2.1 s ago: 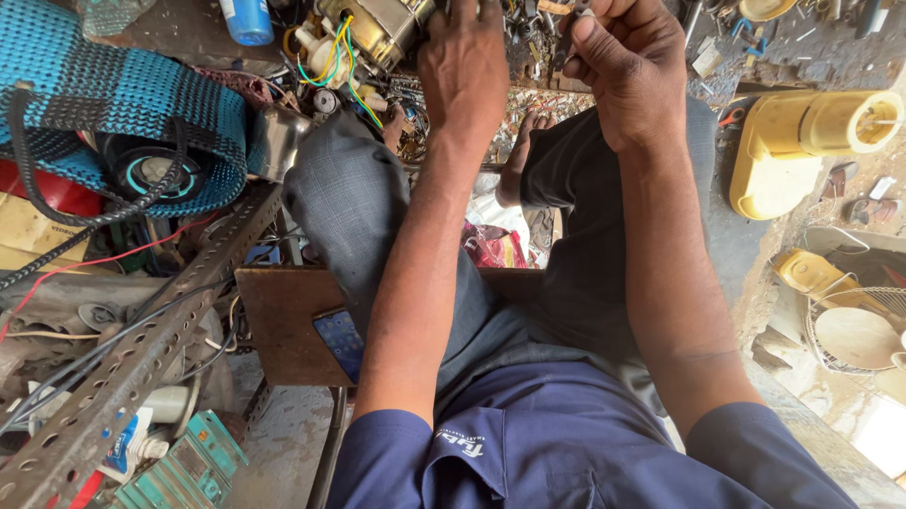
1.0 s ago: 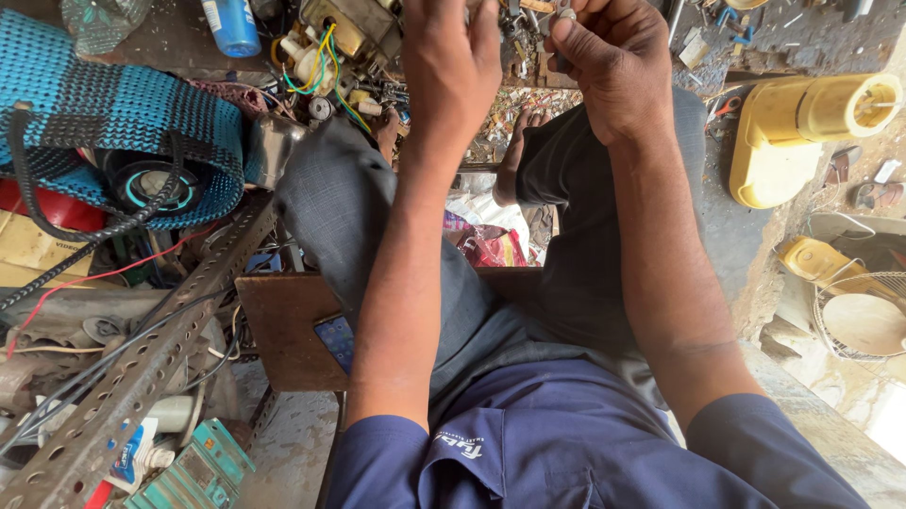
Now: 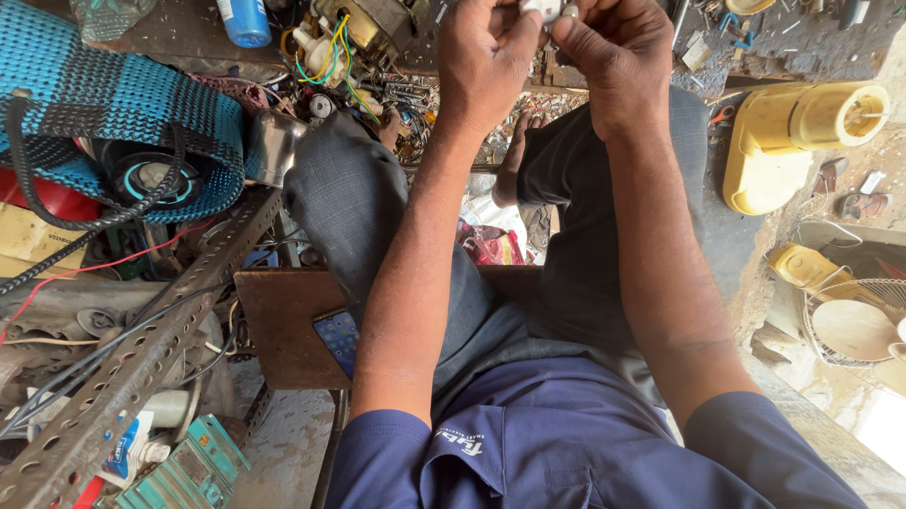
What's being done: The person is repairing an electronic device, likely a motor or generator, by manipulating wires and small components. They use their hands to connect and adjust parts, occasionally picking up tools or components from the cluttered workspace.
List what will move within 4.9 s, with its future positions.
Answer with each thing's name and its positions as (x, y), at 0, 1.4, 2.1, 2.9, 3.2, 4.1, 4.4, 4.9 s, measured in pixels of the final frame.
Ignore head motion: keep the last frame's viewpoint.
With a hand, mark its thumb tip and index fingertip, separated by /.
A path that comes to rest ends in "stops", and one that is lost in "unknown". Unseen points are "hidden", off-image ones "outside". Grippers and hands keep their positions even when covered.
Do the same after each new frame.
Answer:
white plastic switch with wires: (544, 9) (544, 5) hidden hidden (539, 13) (541, 21) (541, 24) (549, 34)
left hand: (534, 10)/outside (544, 31)/(529, 29) (482, 33)/(462, 9) outside outside/(511, 2) (533, 16)/(530, 31) (528, 8)/(542, 9) (549, 28)/(540, 32)
right hand: (558, 23)/(575, 20) (557, 11)/(563, 19) (563, 7)/(566, 22) (552, 23)/(563, 20) (550, 29)/(554, 23) (553, 20)/(561, 16) (559, 14)/(552, 9) (579, 22)/(566, 24)

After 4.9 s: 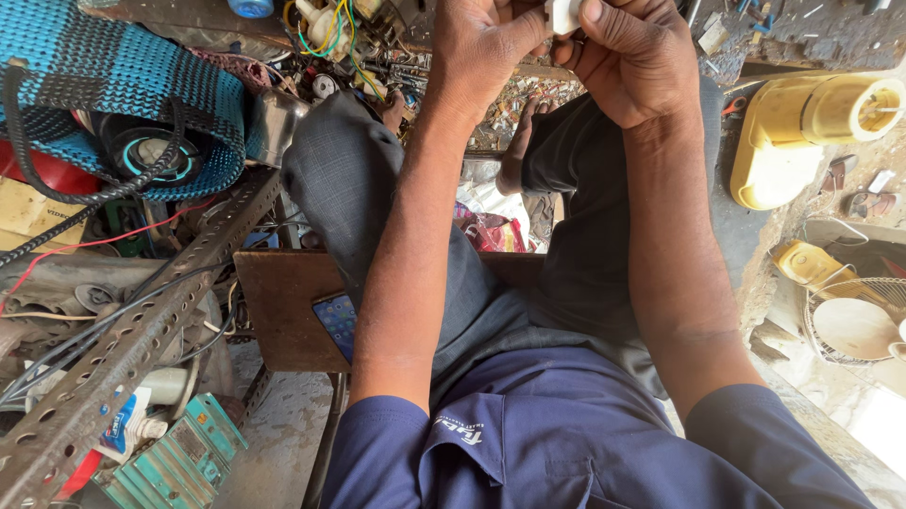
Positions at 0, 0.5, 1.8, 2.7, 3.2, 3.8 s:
white plastic switch with wires: (563, 16) (568, 3) hidden outside outside outside
left hand: (563, 10)/(553, 14) (563, 6)/(559, 15) (501, 16)/outside (518, 8)/outside outside outside
right hand: (595, 3)/(582, 4) outside outside outside outside outside

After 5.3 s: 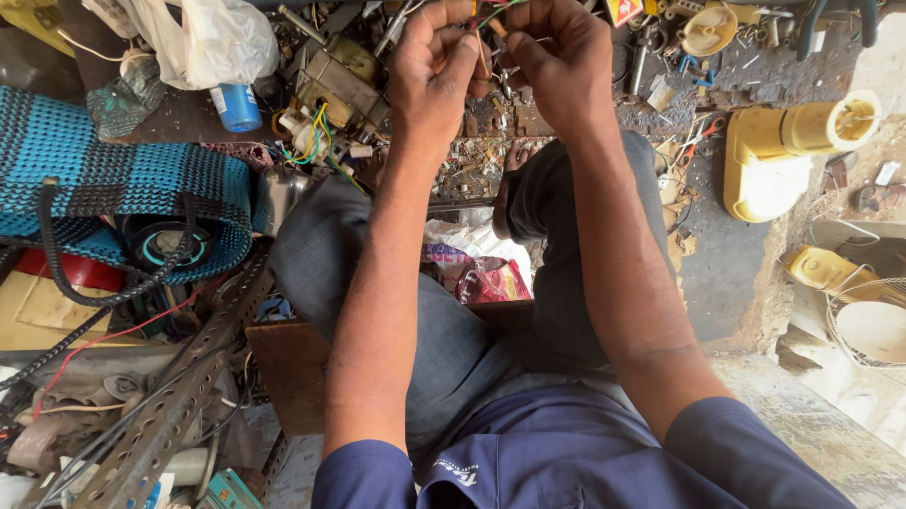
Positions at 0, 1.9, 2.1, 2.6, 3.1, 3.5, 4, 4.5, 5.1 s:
white plastic switch with wires: (488, 6) (516, 32) (513, 31) (509, 31) hidden hidden hidden hidden hidden
left hand: (473, 37)/(470, 14) (475, 49)/(485, 31) (465, 41)/(477, 13) (480, 28)/(473, 19) (479, 23)/(472, 25) (451, 23)/(451, 33) (438, 20)/(424, 51) (449, 31)/(447, 37) (466, 27)/(442, 65)

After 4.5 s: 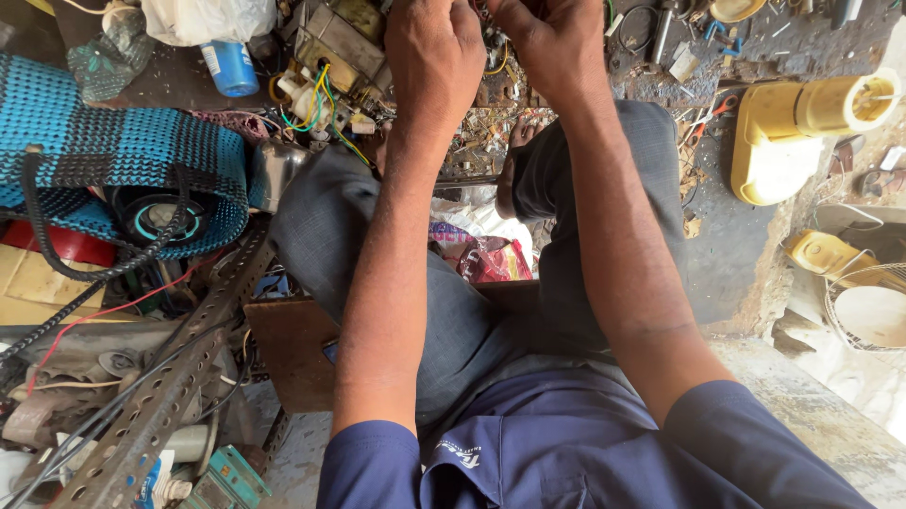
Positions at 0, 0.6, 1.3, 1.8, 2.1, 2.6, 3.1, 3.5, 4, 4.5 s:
left hand: outside outside/(454, 27) outside/(485, 13) (476, 8)/(465, 8) outside (471, 5)/(466, 10) (466, 1)/(455, 19) outside/(452, 15) outside/(473, 34) outside
right hand: outside/(502, 5) outside/(494, 1) outside/(534, 2) outside outside/(533, 8) (529, 1)/(525, 22) (492, 17)/(487, 10) (501, 10)/(497, 13) outside/(517, 1) unknown

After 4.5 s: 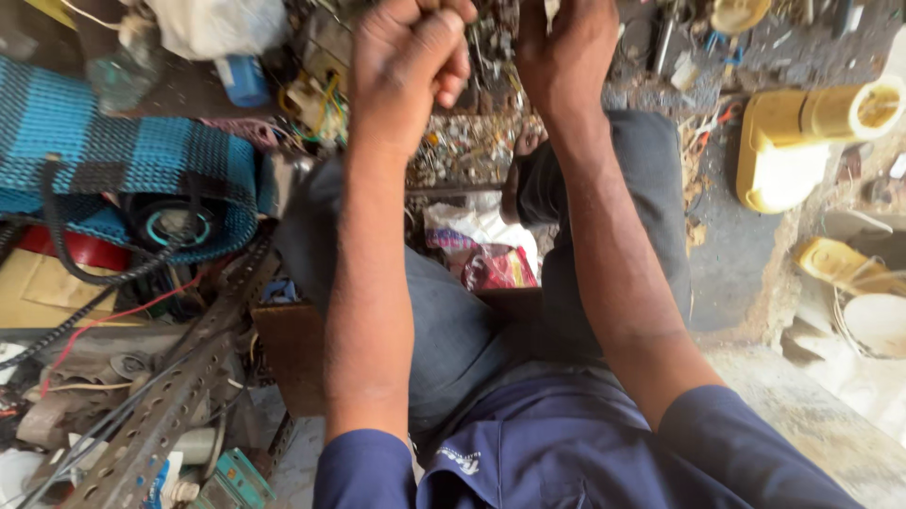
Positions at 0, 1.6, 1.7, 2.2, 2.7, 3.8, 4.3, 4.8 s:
white plastic switch with wires: hidden (538, 4) (546, 1) (511, 1) stops
left hand: (456, 19)/(468, 25) outside outside (507, 97)/(496, 68) (441, 28)/(433, 32) (482, 66)/(489, 60) (452, 46)/(447, 28) (429, 23)/(428, 44)

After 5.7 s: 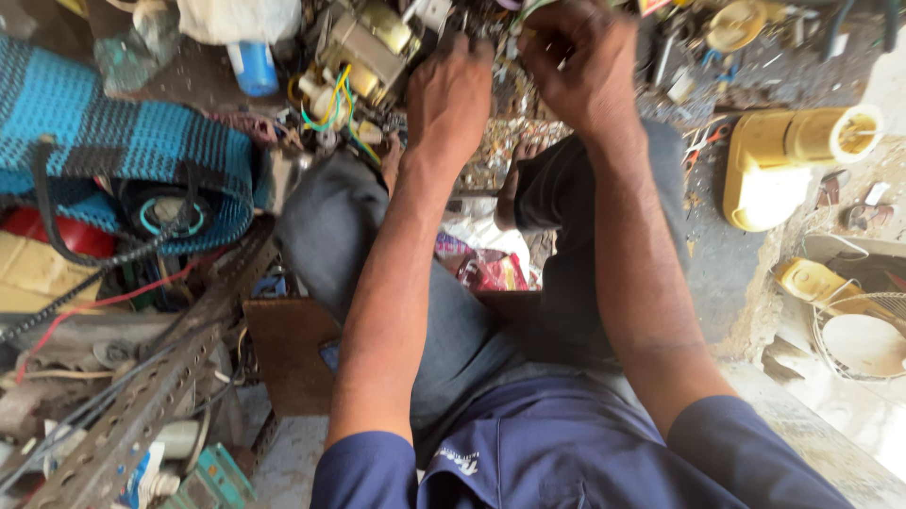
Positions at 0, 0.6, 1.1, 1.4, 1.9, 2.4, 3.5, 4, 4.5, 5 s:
small thin metal piece: hidden (511, 41) (503, 42) (488, 48) (481, 58) (474, 68) (478, 74) (489, 70) (476, 69) (494, 62)
left hand: (475, 68)/(478, 55) (516, 54)/(510, 28) (507, 56)/(489, 38) (477, 55)/(468, 31) (484, 63)/(474, 49) (481, 77)/(463, 68) (471, 70)/(463, 59) (483, 79)/(487, 52) (476, 70)/(470, 61) (488, 80)/(493, 64)
right hand: (531, 39)/(537, 29) (522, 37)/(523, 33) (521, 26)/(513, 36) (526, 43)/(527, 23) (489, 67)/(478, 64) (498, 61)/(492, 62) (488, 90)/(484, 80) (499, 70)/(498, 71) (486, 80)/(484, 73) (505, 53)/(506, 55)

